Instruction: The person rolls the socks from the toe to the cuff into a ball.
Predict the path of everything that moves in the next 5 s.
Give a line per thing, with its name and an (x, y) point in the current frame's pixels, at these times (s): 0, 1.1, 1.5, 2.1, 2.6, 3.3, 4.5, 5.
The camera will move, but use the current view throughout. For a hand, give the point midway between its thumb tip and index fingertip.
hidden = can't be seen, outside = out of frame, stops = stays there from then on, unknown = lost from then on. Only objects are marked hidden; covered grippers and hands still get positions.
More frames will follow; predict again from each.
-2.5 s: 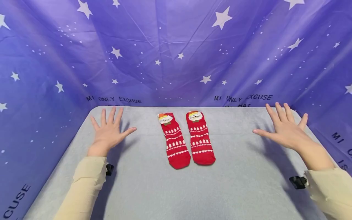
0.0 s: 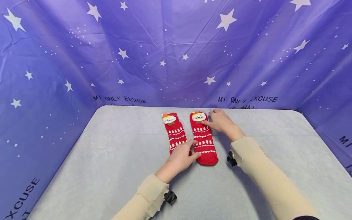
red Christmas sock with cat face: (203, 139) (202, 136) (194, 135) (179, 136) (177, 138) stops
left hand: (201, 148) (202, 151) (192, 148) (175, 153) (175, 155) (181, 164) (175, 157) (172, 157)
right hand: (208, 117) (206, 113) (200, 109) (183, 111) (178, 114) (184, 135) (189, 156) (188, 157)

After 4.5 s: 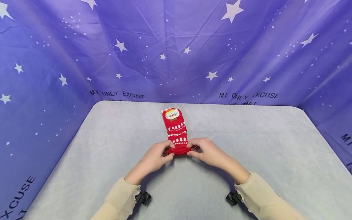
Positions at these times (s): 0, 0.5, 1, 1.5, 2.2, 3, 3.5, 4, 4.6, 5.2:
left hand: (175, 155) (173, 155) (172, 155) (174, 161) (170, 156) (168, 153) (170, 156) (170, 151) stops

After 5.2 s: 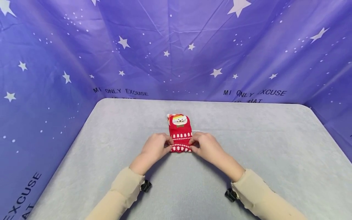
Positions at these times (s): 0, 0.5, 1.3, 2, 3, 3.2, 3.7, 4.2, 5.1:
red Christmas sock with cat face: (181, 134) (181, 131) (182, 134) (182, 133) (182, 130) (182, 129) (182, 130) (183, 128) (181, 126)
red Christmas sock with cat face: (181, 147) (181, 142) (182, 145) (181, 144) (182, 137) (182, 136) (181, 136) (183, 133) (181, 127)
left hand: (175, 148) (176, 145) (174, 146) (176, 146) (175, 137) (175, 136) (177, 137) (178, 135) (173, 126)
right hand: (192, 147) (193, 145) (195, 146) (193, 144) (195, 138) (196, 134) (192, 137) (191, 138) (193, 126)

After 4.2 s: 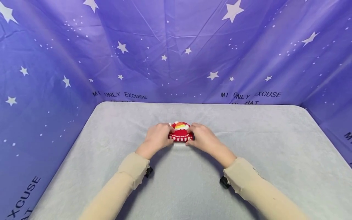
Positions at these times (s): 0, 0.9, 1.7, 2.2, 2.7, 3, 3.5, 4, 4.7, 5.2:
red Christmas sock with cat face: (181, 130) (180, 128) (179, 127) (180, 126) (180, 124) (189, 128) (190, 133) stops
red Christmas sock with cat face: (181, 135) (180, 129) (179, 128) (180, 126) (180, 124) (189, 128) (190, 133) stops
left hand: (176, 137) (172, 128) (176, 129) (175, 124) (178, 123) (190, 129) (192, 130) (191, 129) (192, 135) (191, 129)
right hand: (189, 139) (191, 128) (187, 126) (189, 124) (188, 124) (193, 127) (200, 131) (200, 132) (199, 134) (196, 136)

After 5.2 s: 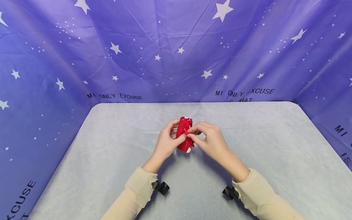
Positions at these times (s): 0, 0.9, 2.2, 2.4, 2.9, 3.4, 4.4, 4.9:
red Christmas sock with cat face: (185, 134) (188, 148) (192, 154) (194, 154) (191, 149) (184, 141) (185, 139) (181, 134)
red Christmas sock with cat face: (185, 134) (188, 148) (192, 154) (194, 154) (191, 149) (184, 141) (185, 139) (181, 134)
left hand: (186, 128) (189, 140) (193, 147) (195, 149) (190, 144) (179, 136) (180, 133) (177, 128)
right hand: (191, 134) (200, 129) (199, 138) (200, 140) (197, 134) (197, 138) (197, 137) (192, 138)

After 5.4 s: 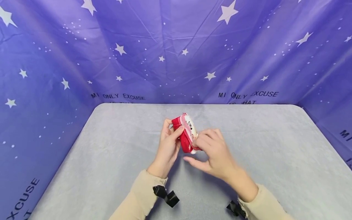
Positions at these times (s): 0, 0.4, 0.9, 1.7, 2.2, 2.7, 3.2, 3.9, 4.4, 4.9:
red Christmas sock with cat face: (186, 133) (187, 132) (186, 133) (191, 127) (185, 124) (189, 128) (191, 136) (189, 132) (198, 126) hidden
red Christmas sock with cat face: (186, 133) (187, 132) (186, 133) (191, 127) (186, 124) (189, 128) (191, 136) (188, 132) (198, 126) hidden
left hand: (182, 127) (185, 124) (186, 129) (188, 125) (185, 122) (190, 128) (195, 132) (188, 130) (196, 124) unknown
right hand: (194, 148) (199, 136) (199, 136) (204, 131) (195, 137) (199, 130) (202, 133) (203, 133) (205, 126) unknown

